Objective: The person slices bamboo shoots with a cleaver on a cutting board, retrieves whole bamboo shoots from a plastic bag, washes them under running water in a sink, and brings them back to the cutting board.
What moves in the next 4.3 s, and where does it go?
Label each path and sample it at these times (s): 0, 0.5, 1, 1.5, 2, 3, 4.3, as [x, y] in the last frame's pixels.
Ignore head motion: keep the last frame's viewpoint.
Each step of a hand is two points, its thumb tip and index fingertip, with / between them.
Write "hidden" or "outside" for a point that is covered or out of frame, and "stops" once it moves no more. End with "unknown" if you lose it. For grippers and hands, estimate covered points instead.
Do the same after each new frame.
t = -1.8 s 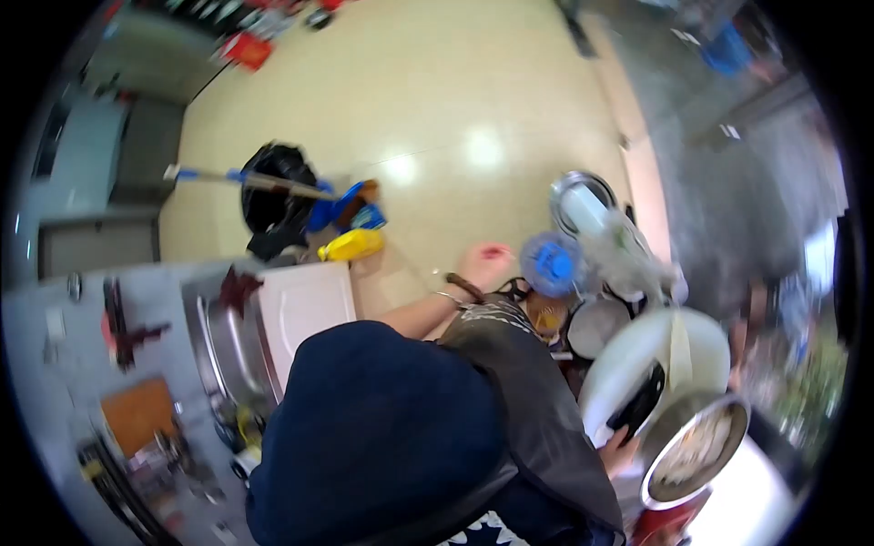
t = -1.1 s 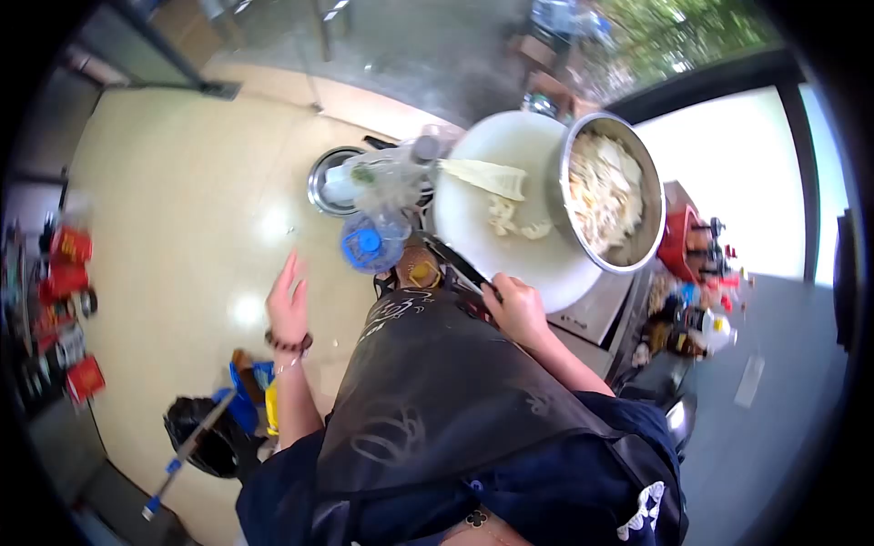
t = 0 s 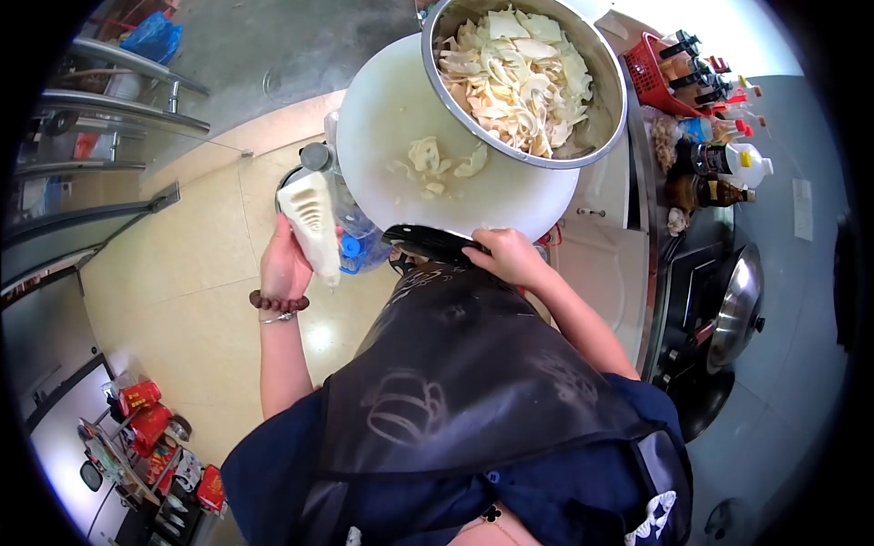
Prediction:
black cleaver: [434, 244] [469, 184] [438, 213] [442, 216] [432, 209] [425, 181] [412, 180]
halved bamboo shoot: [313, 222] [412, 200] [374, 217] stops
left hand: [278, 212]/[314, 199] [407, 226]/[399, 185] [426, 231]/[433, 216] [427, 237]/[433, 221] [426, 236]/[429, 216] [423, 224]/[428, 207] [422, 223]/[424, 207]
right hand: [469, 253]/[480, 248] [497, 209]/[513, 213] [486, 245]/[489, 245] [493, 247]/[493, 243] [473, 235]/[487, 232] [467, 207]/[481, 206] [452, 201]/[467, 200]

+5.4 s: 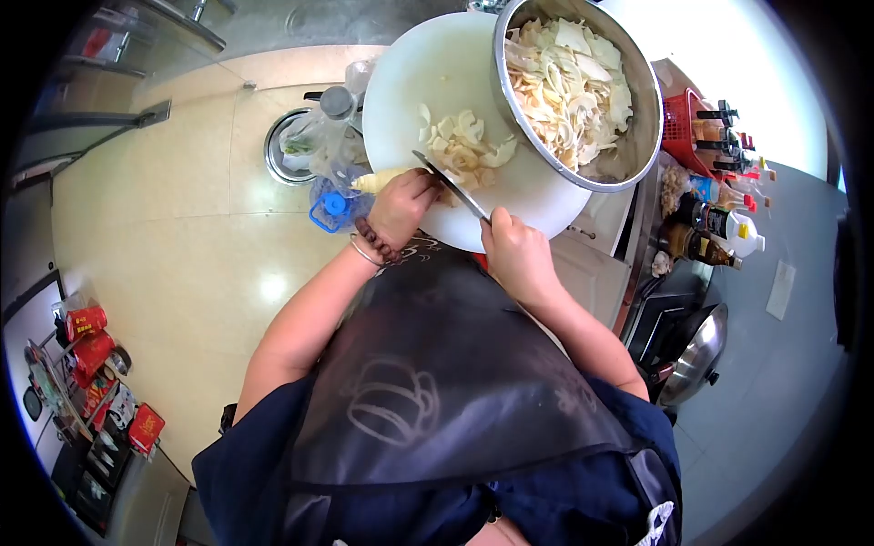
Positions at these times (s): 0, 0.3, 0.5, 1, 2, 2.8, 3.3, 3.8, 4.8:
black cleaver: [452, 187] [443, 159] [446, 185] [435, 175] [453, 184] [428, 155] [420, 159] [414, 153] [414, 166]
right hand: [483, 227]/[501, 231] [471, 196]/[488, 201] [474, 223]/[491, 228] [467, 216]/[478, 221] [489, 220]/[504, 223] [466, 186]/[478, 193] [454, 192]/[470, 196] [452, 186]/[465, 190] [450, 200]/[467, 203]

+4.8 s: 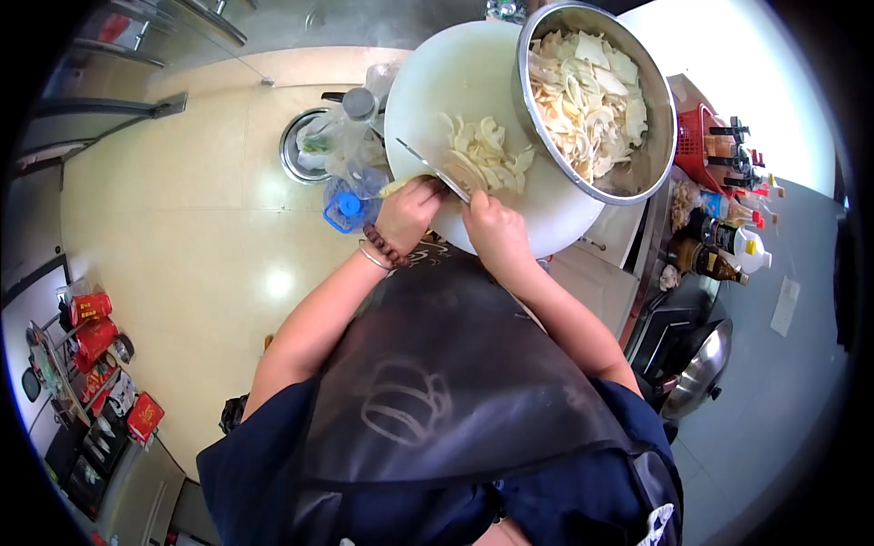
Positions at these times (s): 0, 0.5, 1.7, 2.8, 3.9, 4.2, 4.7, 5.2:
black cleaver: [434, 171] [468, 183] [434, 165] [428, 151] [423, 165] [418, 159] [564, 250] [509, 228]
halved bamboo shoot: [396, 186] hidden hidden hidden [421, 183] hidden hidden hidden
small pile of bamboo shoot slices: [485, 154] [485, 154] [485, 154] [485, 154] [485, 154] [485, 154] [485, 154] [513, 163]
left hand: [434, 205]/[444, 192] [446, 199]/[454, 185] [435, 202]/[445, 190] [427, 201]/[437, 190] [407, 200]/[416, 187] [415, 196]/[424, 186] [468, 228]/[458, 150] [529, 207]/[531, 154]
right hand: [468, 206]/[484, 210] [504, 223]/[516, 226] [472, 202]/[481, 206] [466, 189]/[477, 194] [456, 196]/[473, 200] [451, 192]/[469, 198] [564, 273]/[555, 281] [507, 215]/[500, 225]

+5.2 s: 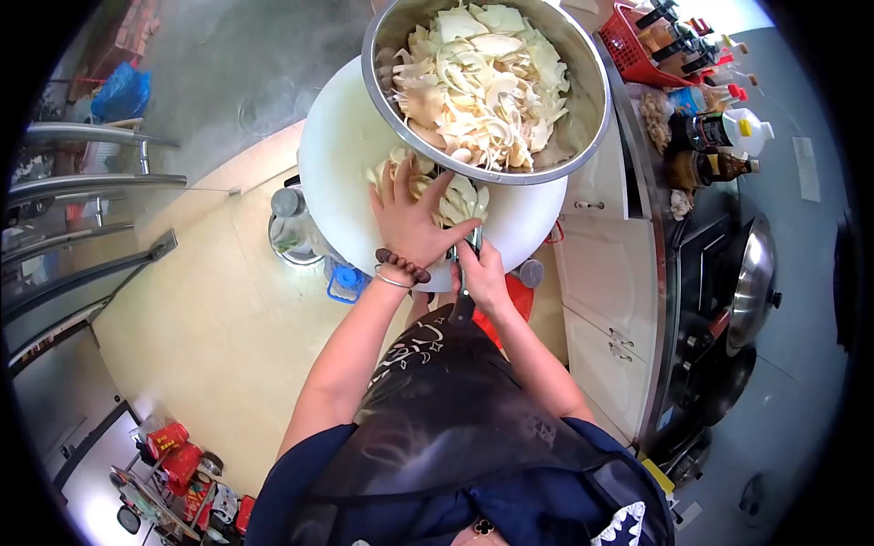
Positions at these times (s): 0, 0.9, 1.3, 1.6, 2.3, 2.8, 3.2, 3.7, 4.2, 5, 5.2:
black cleaver: [468, 253] [620, 158] [606, 58] [628, 62] [499, 252] [441, 215] [455, 179] [602, 245] [536, 213] [426, 223] [409, 240]
small pile of bamboo shoot slices: [434, 191] [566, 27] hidden hidden hidden hidden hidden hidden hidden hidden hidden
left hand: [474, 224]/[448, 171] [609, 89]/[562, 7] [591, 83]/[593, 37] [549, 80]/[564, 28] [390, 257]/[365, 181] [422, 212]/[386, 173] [430, 157]/[392, 92] [260, 133]/[242, 94] [504, 170]/[542, 164] [325, 483]/[320, 473] [342, 493]/[344, 487]
right hand: [460, 241]/[459, 254] [581, 137]/[573, 161] [604, 101]/[605, 120] [621, 105]/[619, 128] [540, 278]/[552, 279] [454, 240]/[455, 249] [467, 244]/[485, 249] [594, 247]/[606, 234] [586, 204]/[580, 186] [452, 238]/[457, 208] [453, 263]/[453, 236]

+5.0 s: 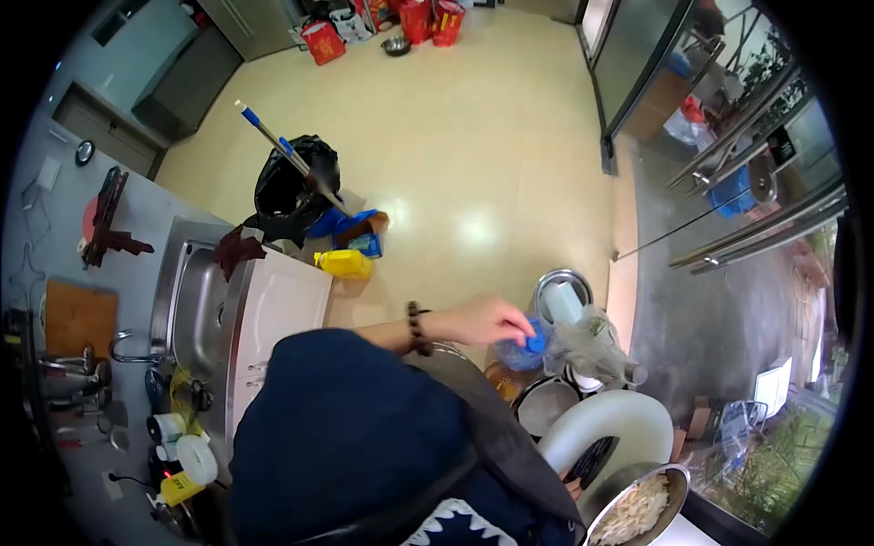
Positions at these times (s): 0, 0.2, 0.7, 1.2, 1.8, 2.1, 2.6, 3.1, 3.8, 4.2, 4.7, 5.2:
black cleaver: [591, 461] [595, 454] [584, 478] hidden hidden hidden hidden hidden hidden hidden hidden hidden
red plastic bag: [500, 493] [500, 493] [500, 493] [422, 429] [422, 426] [437, 427] [434, 422] [428, 415] [384, 427] stops
left hand: [523, 337]/[529, 336] [446, 293]/[444, 293] [455, 336]/[465, 343] [428, 400]/[426, 392] [436, 432]/[455, 440] [437, 417]/[463, 423] [440, 415]/[461, 419] [433, 409]/[446, 414] [444, 429]/[456, 434] [410, 413]/[411, 411] [407, 401]/[408, 400] [438, 386]/[441, 386]
right hand: [568, 467]/[582, 476] [563, 468]/[577, 473] [369, 437]/[360, 427] [408, 398]/[409, 398] [406, 431]/[409, 430] [430, 427]/[433, 430] [420, 398]/[426, 400] [422, 392]/[430, 399] [393, 445]/[394, 445] [388, 441]/[387, 444] stops

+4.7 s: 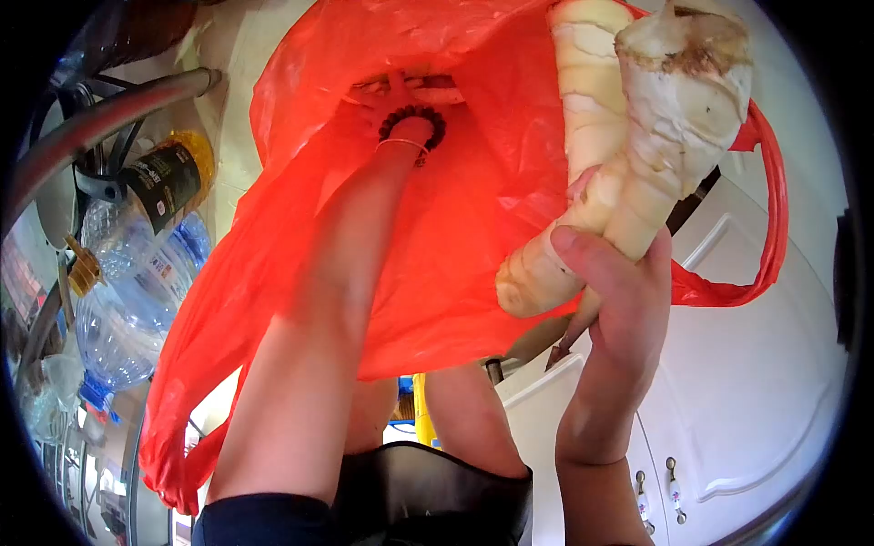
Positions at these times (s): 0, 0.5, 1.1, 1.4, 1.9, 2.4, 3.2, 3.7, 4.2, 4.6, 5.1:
bunch of long whole bamboo shoots: [631, 150] [599, 164] [531, 192] [489, 486] hidden [619, 521] outside [634, 529] outside outside outside
bunch of short whole bamboo shoots: hidden hidden hidden hidden hidden [661, 545] outside stops
left hand: [423, 136]/[421, 136] [312, 175]/[309, 167] [316, 123]/[306, 116] [325, 157]/[327, 155] unknown
right hand: [570, 228]/[591, 176] [535, 232]/[543, 179] [486, 250]/[496, 210] [515, 537]/[460, 487] unknown

